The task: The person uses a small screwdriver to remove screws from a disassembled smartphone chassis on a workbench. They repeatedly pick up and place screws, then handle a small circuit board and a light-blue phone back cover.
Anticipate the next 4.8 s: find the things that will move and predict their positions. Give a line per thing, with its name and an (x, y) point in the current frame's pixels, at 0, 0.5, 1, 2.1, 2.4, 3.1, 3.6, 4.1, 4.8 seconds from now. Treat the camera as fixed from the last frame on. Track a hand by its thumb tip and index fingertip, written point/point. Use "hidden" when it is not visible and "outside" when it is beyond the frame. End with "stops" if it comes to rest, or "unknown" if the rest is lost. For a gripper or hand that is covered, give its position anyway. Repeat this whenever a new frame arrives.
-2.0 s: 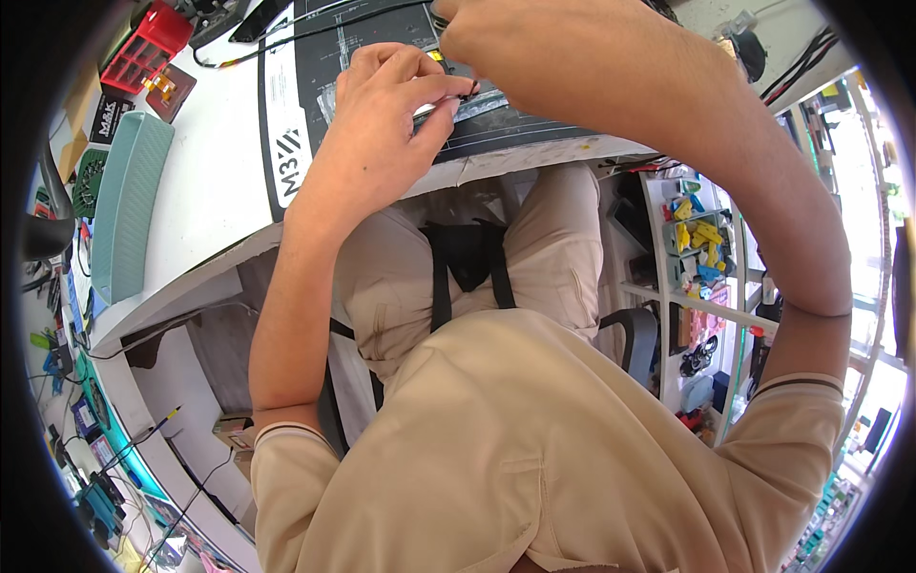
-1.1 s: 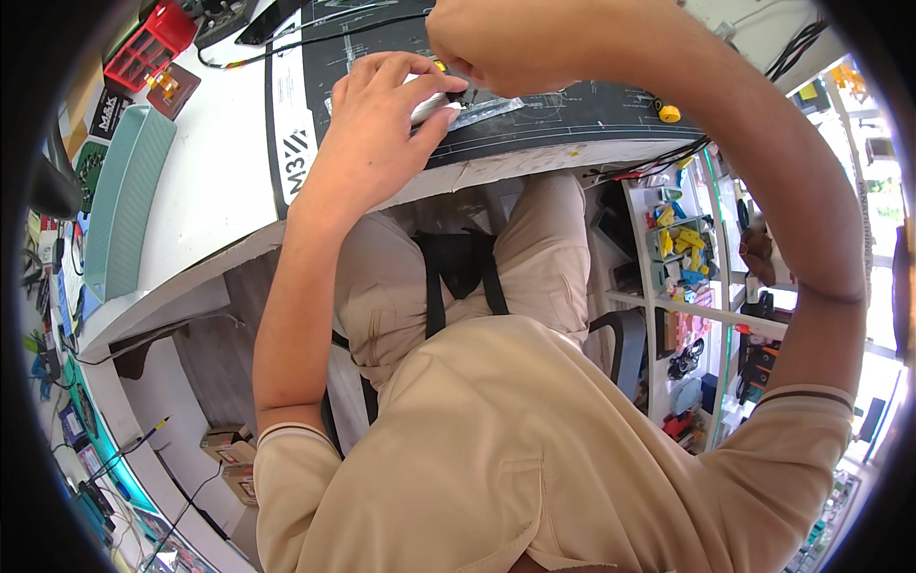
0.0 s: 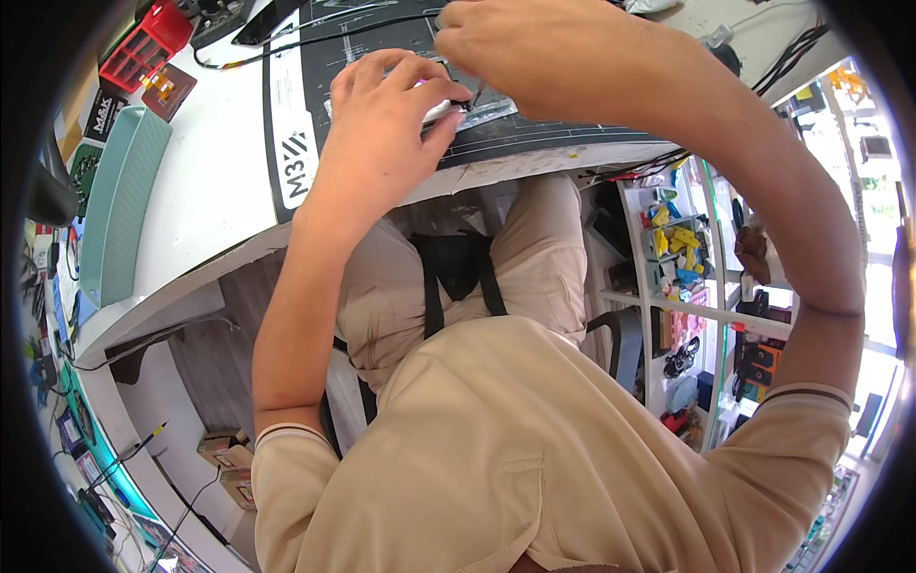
small silver precision screwdriver: (478, 89) (491, 89) (499, 84) (492, 74) (490, 71) (480, 30) (388, 30) (398, 25) (375, 51)
left hand: (452, 113)/(455, 94) (471, 112)/(464, 102) (456, 124)/(458, 102) (460, 114)/(457, 99) (461, 108)/(453, 102) (281, 69)/(320, 98) (296, 64)/(306, 53) (306, 61)/(313, 52) (345, 113)/(342, 110)
right hand: (489, 77)/(483, 66) (510, 78)/(508, 73) (531, 73)/(536, 67) (510, 89)/(504, 71) (526, 58)/(512, 43) (486, 38)/(488, 22) (384, 34)/(390, 21) (390, 33)/(406, 16) (380, 53)/(386, 40)

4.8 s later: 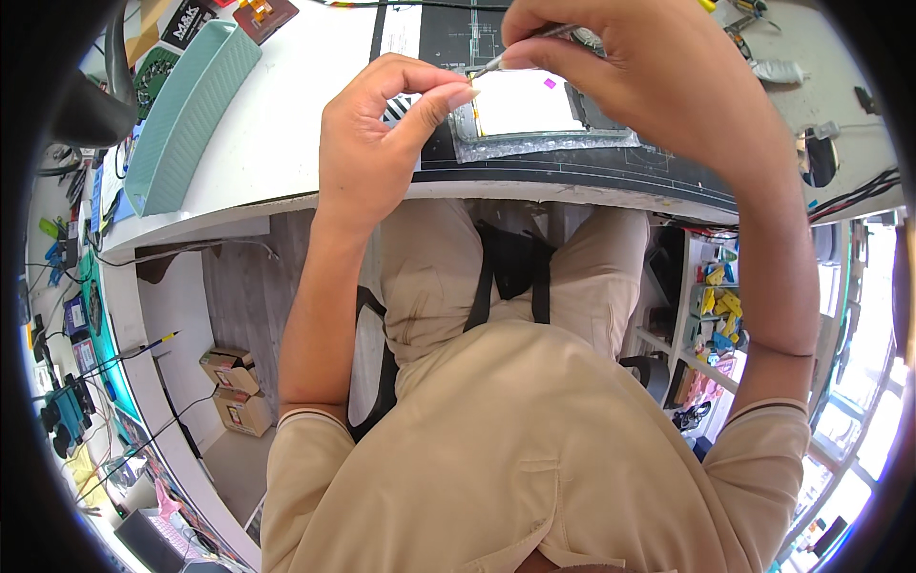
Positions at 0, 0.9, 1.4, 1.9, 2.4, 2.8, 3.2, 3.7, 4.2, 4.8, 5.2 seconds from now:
small silver precision screwdriver: (527, 44) (474, 105) (478, 102) hidden hidden hidden hidden (466, 32) (720, 104) (712, 126) (714, 122)
left hand: (465, 92)/(461, 87) (440, 132)/(466, 117) (466, 140)/(467, 106) (475, 141)/(459, 94) (483, 137)/(471, 92) (483, 137)/(466, 92) (480, 139)/(466, 97) (462, 138)/(449, 99) (550, 40)/(555, 28) (553, 37)/(564, 28) (555, 8)/(543, 11)
right hand: (534, 50)/(540, 37) (546, 79)/(561, 71) (479, 53)/(469, 43) (495, 72)/(491, 67) (489, 72)/(489, 62) (493, 73)/(490, 65) (497, 76)/(487, 67) (485, 11)/outside (726, 110)/(715, 114) (714, 134)/(709, 129) (713, 129)/(707, 125)

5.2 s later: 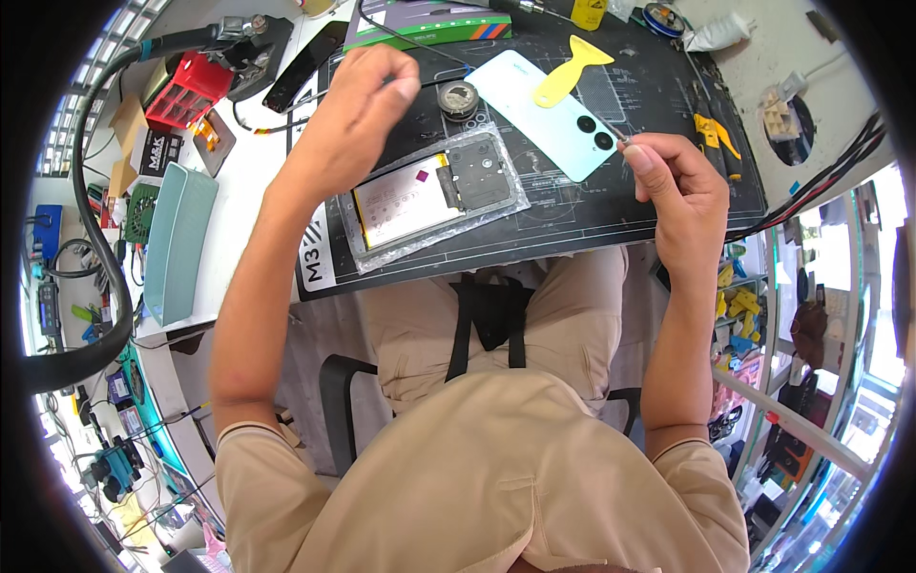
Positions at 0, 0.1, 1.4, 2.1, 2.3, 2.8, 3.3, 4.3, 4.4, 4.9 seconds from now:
small silver precision screwdriver: (625, 142) (591, 140) (350, 184) (494, 157) (494, 158) (485, 171) (507, 148) (514, 110) (515, 114) (505, 140)
left hand: (411, 90)/(408, 92) (342, 92)/(364, 118) (339, 200)/(341, 182) (466, 173)/(486, 158) (464, 178)/(482, 159) (471, 187)/(476, 159) (479, 170)/(484, 155) (367, 124)/(427, 95) (365, 124)/(426, 95) (371, 149)/(399, 101)
right hand: (623, 152)/(621, 146) (592, 156)/(591, 147) (362, 183)/(373, 161) (531, 148)/(534, 135) (526, 142)/(528, 132) (530, 156)/(530, 146) (555, 138)/(552, 127) (544, 134)/(541, 87) (543, 139)/(540, 88) (531, 158)/(533, 112)

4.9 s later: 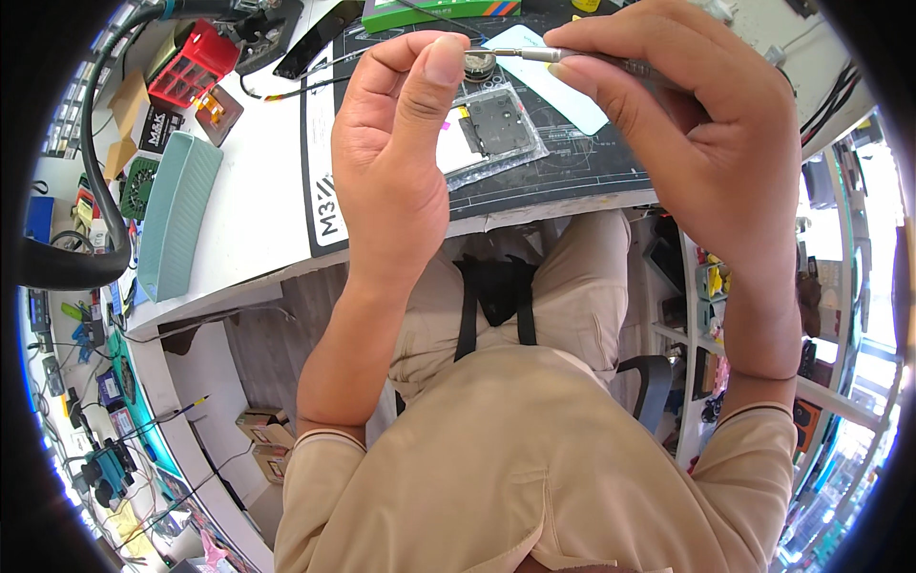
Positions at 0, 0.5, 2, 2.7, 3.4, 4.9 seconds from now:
small silver precision screwdriver: (558, 56) (529, 41) (498, 142) (496, 153) hidden outside
left hand: (433, 62)/(450, 34) (384, 61)/(416, 29) (468, 160)/(482, 147) (474, 169)/(484, 153) (482, 164)/(479, 126) (720, 375)/(749, 263)
right hand: (581, 69)/(580, 37) (558, 54)/(554, 38) (531, 128)/(527, 115) (522, 133)/(525, 123) (521, 124)/(514, 110) outside

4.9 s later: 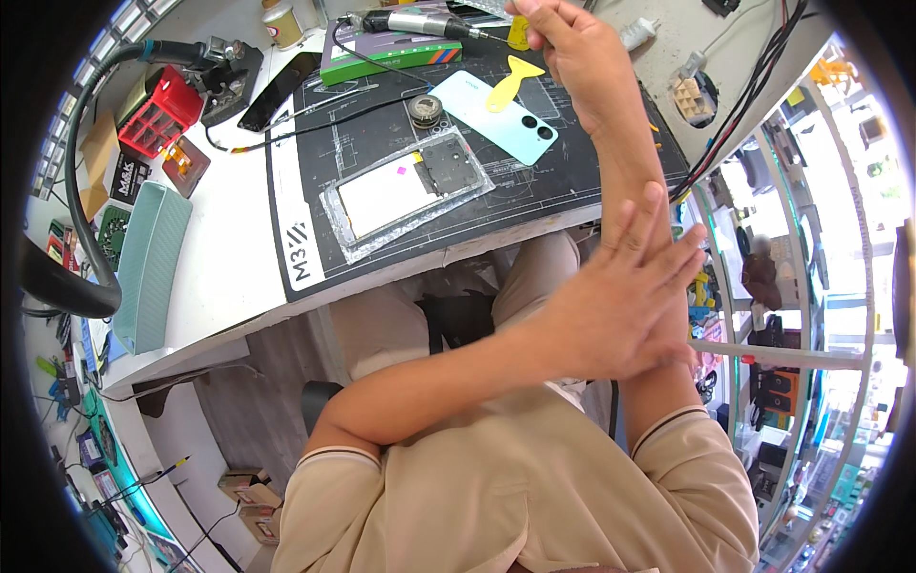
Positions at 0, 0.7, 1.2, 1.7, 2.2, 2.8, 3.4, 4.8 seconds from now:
small silver precision screwdriver: (512, 11) (584, 100) (556, 122) (484, 148) (463, 176) (564, 110) (549, 92) (494, 149)
left hand: (685, 360)/(694, 257) (411, 129)/(417, 110) (407, 113)/(404, 108) (387, 173)/(373, 144) (446, 192)/(427, 166) (452, 142)/(445, 123) (449, 123)/(442, 102) (475, 179)/(477, 169)
right hand: outside/(514, 14) (590, 109)/(578, 102) (551, 129)/(550, 112) (507, 168)/(499, 132) (494, 186)/(486, 155) (556, 125)/(568, 88) (563, 119)/(568, 87) (525, 152)/(525, 140)

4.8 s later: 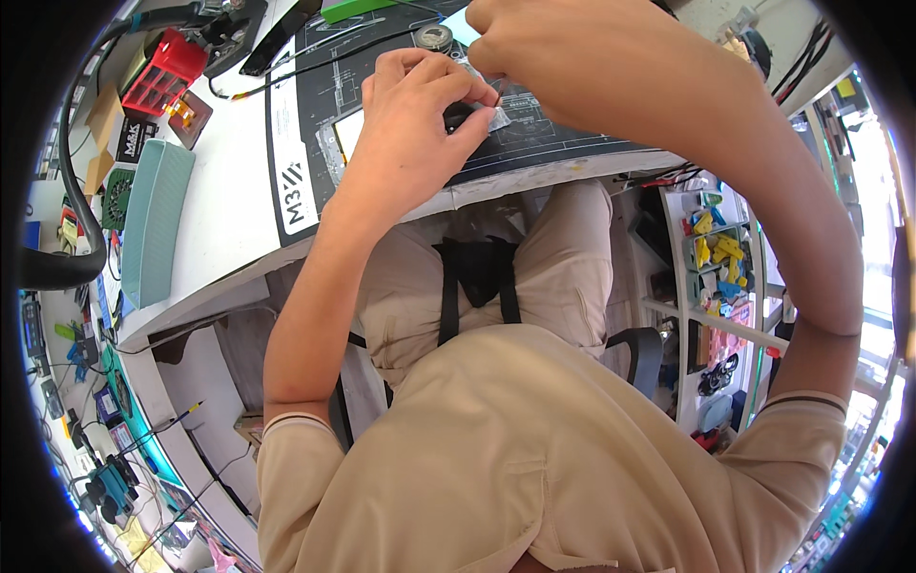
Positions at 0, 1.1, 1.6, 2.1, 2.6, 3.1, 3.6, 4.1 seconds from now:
small silver precision screwdriver: (497, 79) (486, 97) (491, 104) (492, 107) (490, 100) (548, 4) (621, 71) (617, 81)
left hand: (482, 115)/(484, 104) (468, 134)/(473, 104) (467, 133)/(469, 102) (470, 132)/(469, 102) (471, 136)/(474, 105) (439, 96)/(437, 81) (427, 68)/(424, 48) (432, 50)/(426, 42)
right hand: (533, 82)/(533, 70) (517, 86)/(508, 74) (518, 91)/(506, 78) (520, 94)/(511, 84) (520, 89)/(517, 76) (553, 19)/(554, 6) (625, 78)/(616, 65) (619, 88)/(609, 74)

